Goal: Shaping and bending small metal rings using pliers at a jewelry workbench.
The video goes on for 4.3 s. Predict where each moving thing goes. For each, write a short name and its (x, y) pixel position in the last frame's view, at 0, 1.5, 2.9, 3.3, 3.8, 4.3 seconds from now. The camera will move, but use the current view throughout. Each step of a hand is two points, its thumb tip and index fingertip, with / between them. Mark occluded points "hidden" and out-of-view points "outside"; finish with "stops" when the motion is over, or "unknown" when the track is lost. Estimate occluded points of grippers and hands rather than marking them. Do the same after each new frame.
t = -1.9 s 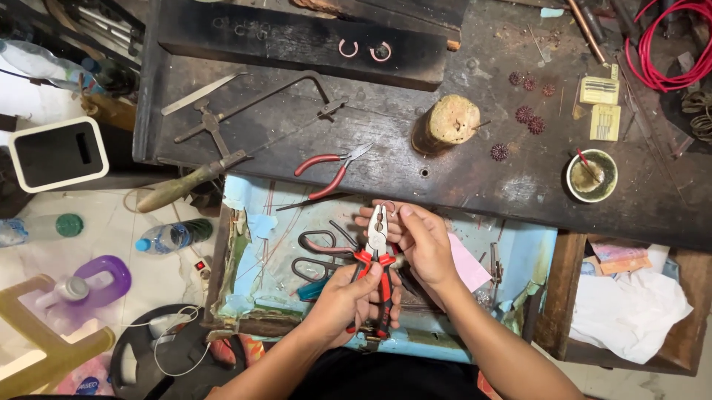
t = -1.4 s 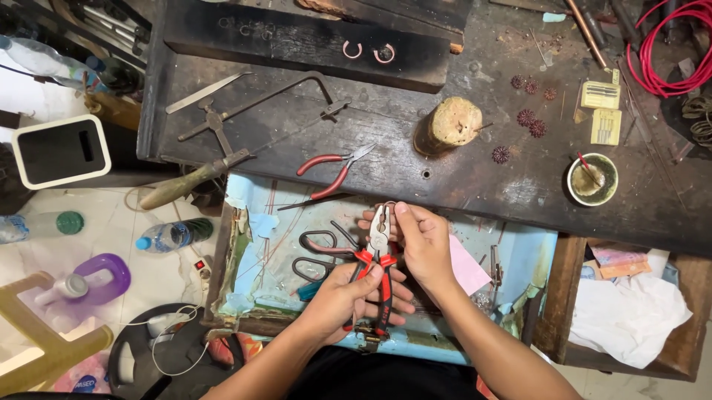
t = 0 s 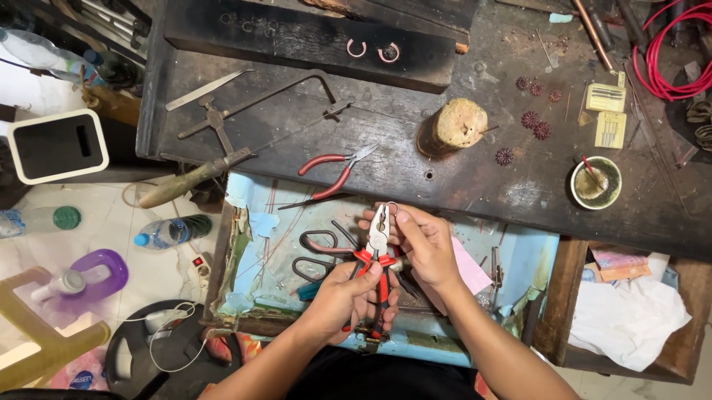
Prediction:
left hand: (382, 264)/(395, 285) (386, 284)/(402, 291) (383, 283)/(399, 297) (378, 276)/(391, 294) stops
right hand: (397, 214)/(375, 208) (411, 215)/(388, 213) (410, 210)/(395, 217) (401, 208)/(383, 215) stops

